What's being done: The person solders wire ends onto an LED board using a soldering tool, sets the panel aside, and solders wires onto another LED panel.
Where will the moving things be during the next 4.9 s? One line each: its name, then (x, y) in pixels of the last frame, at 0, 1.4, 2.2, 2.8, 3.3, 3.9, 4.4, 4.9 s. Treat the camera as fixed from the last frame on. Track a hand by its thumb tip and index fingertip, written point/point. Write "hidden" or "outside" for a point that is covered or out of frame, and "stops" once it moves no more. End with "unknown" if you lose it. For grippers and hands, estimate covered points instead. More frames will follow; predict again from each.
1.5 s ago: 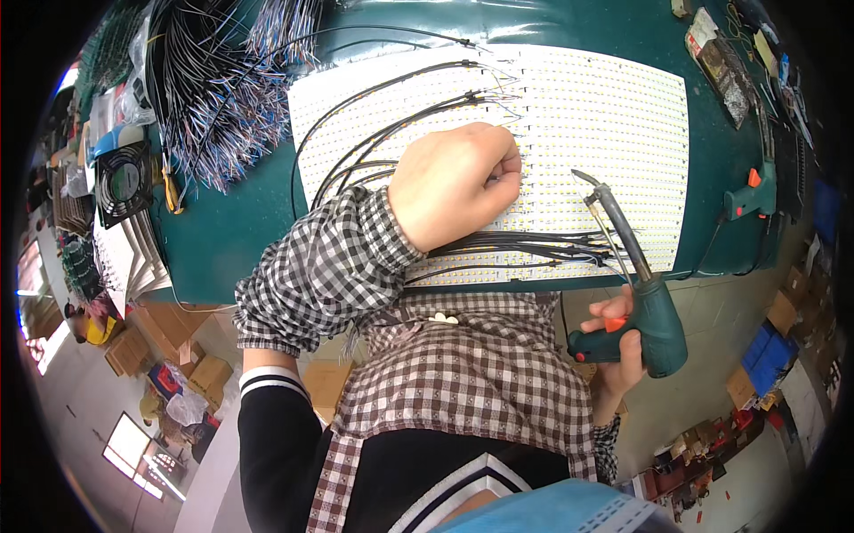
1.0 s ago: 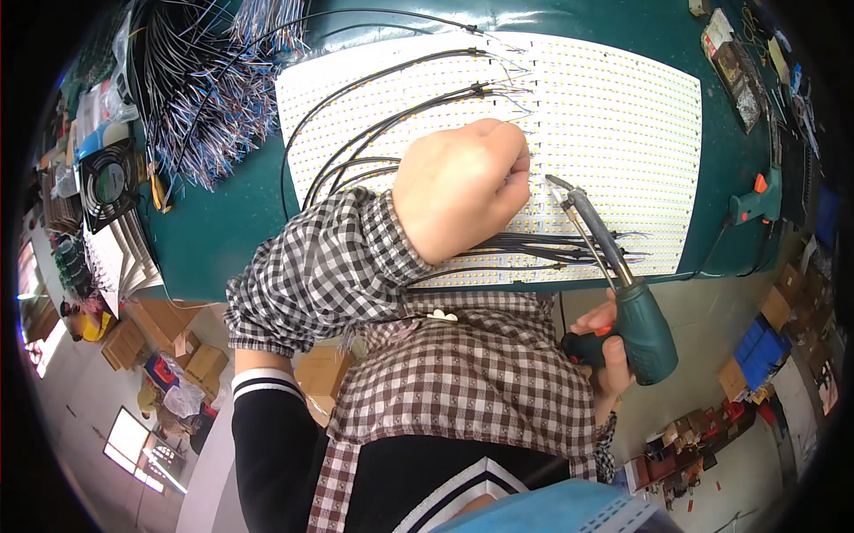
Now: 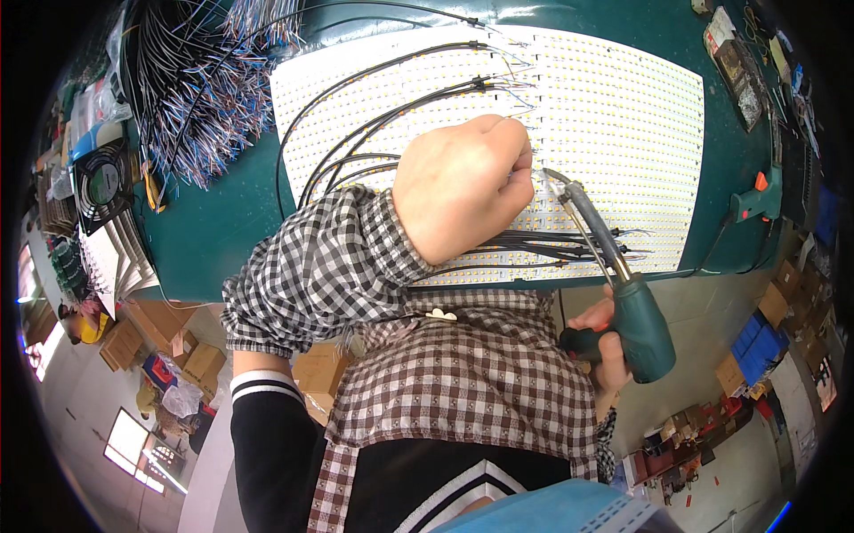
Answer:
green soldering gun: (635, 312) (688, 328) (678, 321) (658, 321) (638, 321) (630, 319) (634, 321) (642, 325)
black cable with stripped leads: hidden (494, 205) (361, 188) (356, 178) (363, 178) stops
right hand: (605, 338)/(599, 283) (671, 346)/(666, 286) (660, 341)/(657, 282) (633, 343)/(631, 282) (608, 346)/(605, 296) (598, 345)/(598, 285) (600, 346)/(603, 289) (613, 344)/(614, 292)

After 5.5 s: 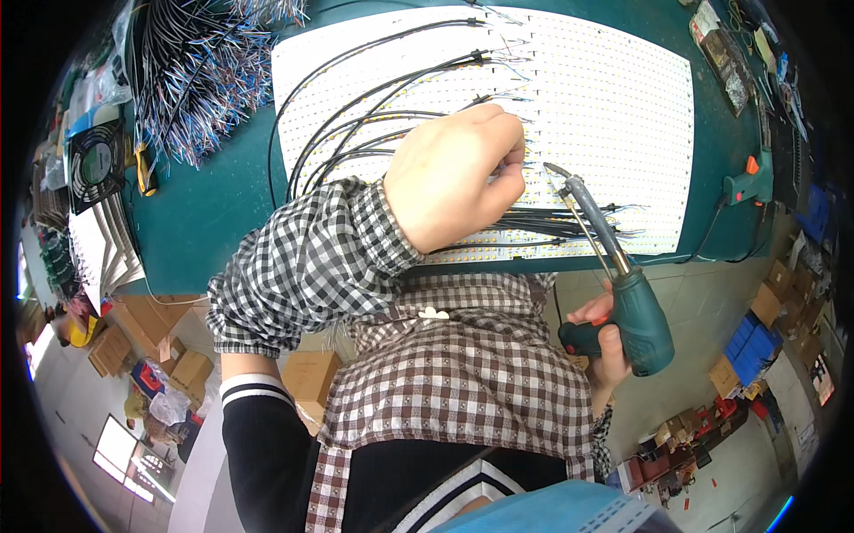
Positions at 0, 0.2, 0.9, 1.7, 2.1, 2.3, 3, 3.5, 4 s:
green soldering gun: (636, 306) (635, 307) (636, 308) (684, 320) (683, 325) (685, 324) (676, 315) (659, 311) (635, 318)
black cable with stripped leads: (363, 153) (362, 154) (363, 153) (371, 137) stops
black cable with stripped leads: hidden hidden hidden (559, 208) (554, 198) (497, 190) (441, 177) (429, 181) (428, 184)
left hand: (509, 167)/(506, 160) (509, 167)/(506, 160) (511, 168)/(506, 160) (541, 208)/(544, 194) (543, 200)/(543, 189) (475, 189)/(478, 182) (504, 175)/(504, 164) (504, 176)/(498, 168) (503, 178)/(501, 173)
right hand: (607, 331)/(603, 275) (603, 332)/(600, 274) (604, 332)/(602, 276) (669, 338)/(660, 279) (672, 343)/(662, 284) (674, 341)/(664, 284) (662, 334)/(650, 275) (636, 334)/(629, 276) (607, 340)/(592, 310)

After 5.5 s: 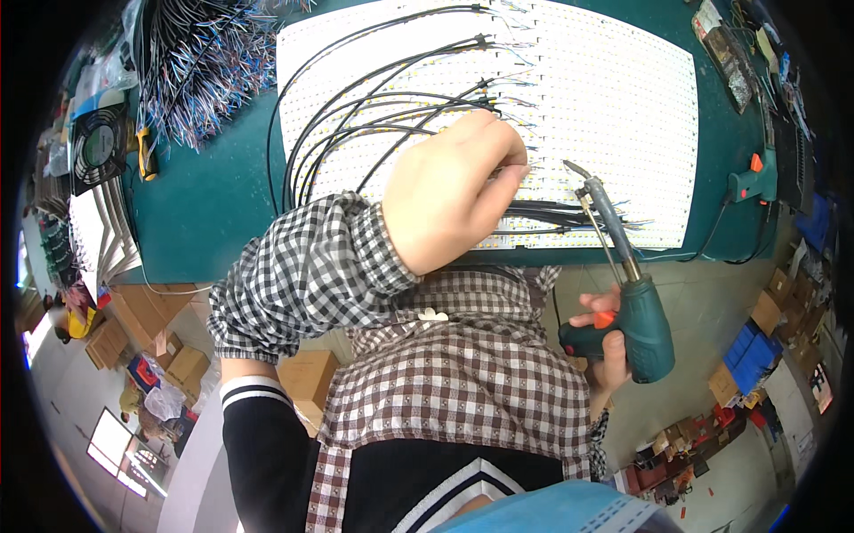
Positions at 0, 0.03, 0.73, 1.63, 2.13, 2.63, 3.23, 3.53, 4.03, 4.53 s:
green soldering gun: (642, 316) (642, 315) (645, 314) (634, 314) (633, 314) (631, 313) (632, 316) (635, 316) (648, 318) (676, 316)
right hand: (612, 337)/(612, 279) (613, 337)/(613, 280) (616, 336)/(617, 280) (605, 337)/(600, 283) (604, 337)/(596, 287) (599, 336)/(597, 282) (600, 338)/(599, 284) (601, 340)/(603, 285) (623, 343)/(611, 297) (654, 333)/(650, 276)

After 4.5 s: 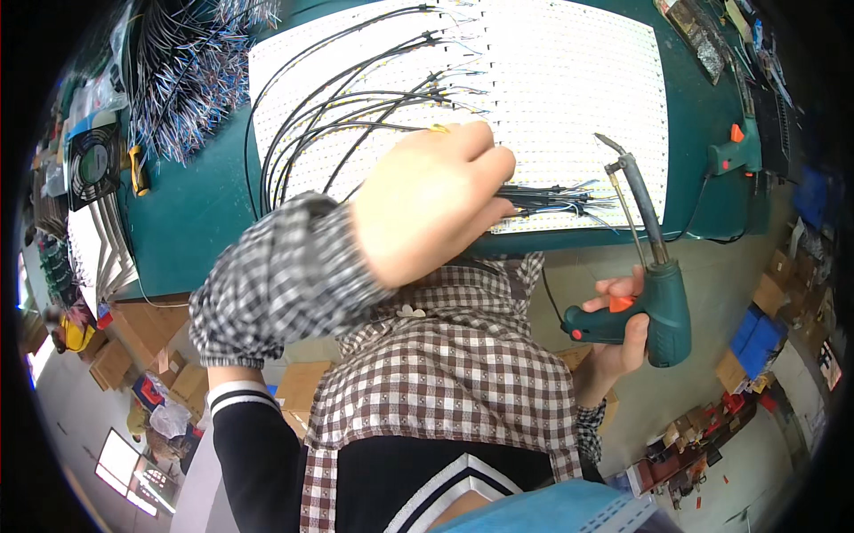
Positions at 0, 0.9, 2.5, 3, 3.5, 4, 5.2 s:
green soldering gun: (663, 301) (667, 300) (612, 310) (608, 310) (615, 313) (624, 309) (652, 299)
black cable with stripped leads: (504, 193) (448, 184) (348, 190) (348, 191) (349, 189) (347, 182) (344, 189)
left hand: (493, 198)/(496, 177) (513, 168)/(511, 151) (466, 176)/(462, 170) (469, 179)/(463, 171) (467, 176)/(462, 171) (473, 169)/(474, 160) (480, 171)/(475, 163)
right hand: (639, 320)/(634, 263) (645, 323)/(641, 257) (580, 337)/(578, 287) (575, 334)/(570, 295) (582, 337)/(584, 280) (594, 333)/(594, 275) (624, 328)/(613, 257)

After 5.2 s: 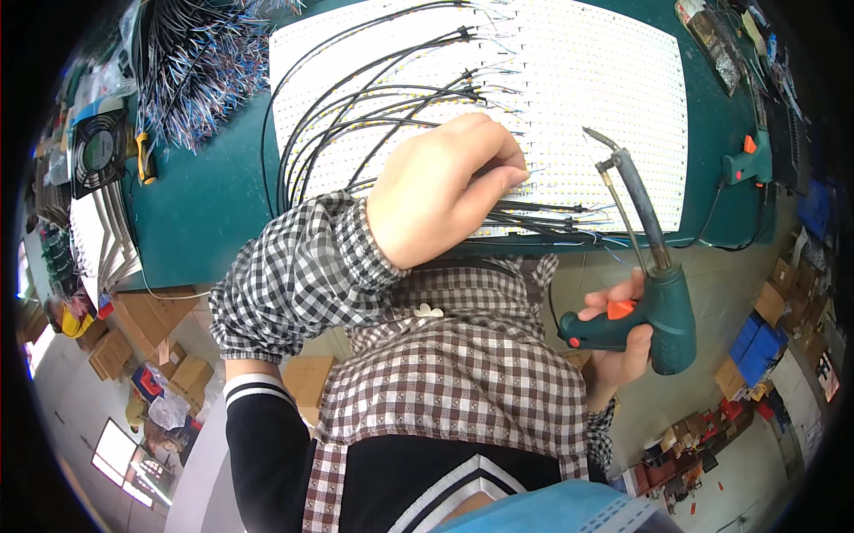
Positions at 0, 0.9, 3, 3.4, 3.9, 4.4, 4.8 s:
green soldering gun: (666, 306) (656, 307) (632, 317) (667, 314) (678, 317) (675, 315) (666, 313)
black cable with stripped leads: (371, 187) (381, 181) (385, 180) (380, 170) stops
black cable with stripped leads: hidden hidden hidden hidden (531, 212) (453, 196) (439, 191)
left hand: (509, 175)/(504, 166) (506, 172)/(502, 165) (507, 176)/(502, 168) (522, 191)/(534, 173) (562, 203)/(561, 190) (509, 183)/(511, 169) (502, 171)/(501, 163)
right hand: (640, 334)/(629, 265) (632, 334)/(622, 274) (603, 342)/(598, 288) (643, 335)/(636, 283) (661, 337)/(655, 279) (655, 336)/(652, 277) (644, 336)/(640, 278)

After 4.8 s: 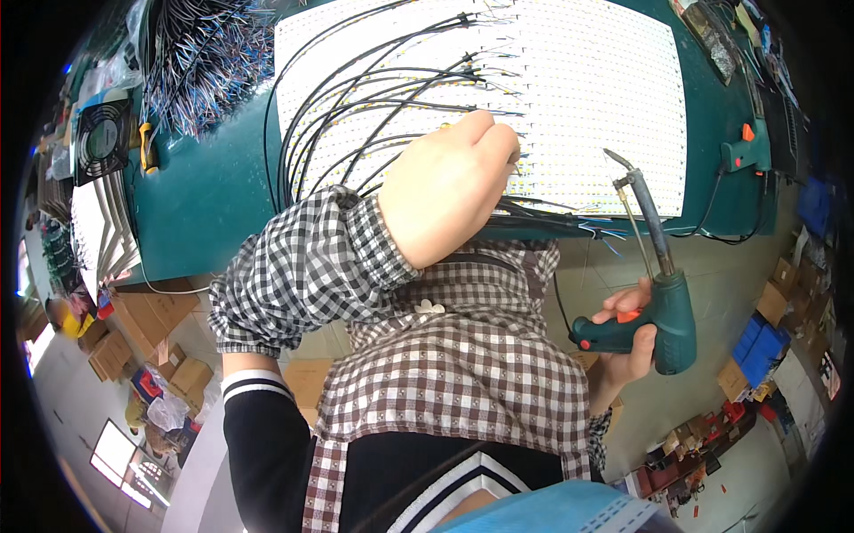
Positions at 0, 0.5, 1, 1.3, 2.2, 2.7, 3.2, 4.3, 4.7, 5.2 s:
green soldering gun: (670, 309) (665, 311) (654, 312) (647, 313) (652, 308) (638, 308) (633, 306) (632, 306) (638, 306) (640, 305)
right hand: (647, 333)/(643, 274) (641, 336)/(637, 276) (631, 340)/(626, 283) (621, 341)/(611, 289) (625, 335)/(623, 279) (609, 335)/(606, 281) (603, 330)/(600, 278) (599, 331)/(600, 278) (610, 328)/(608, 276) (610, 327)/(608, 275)

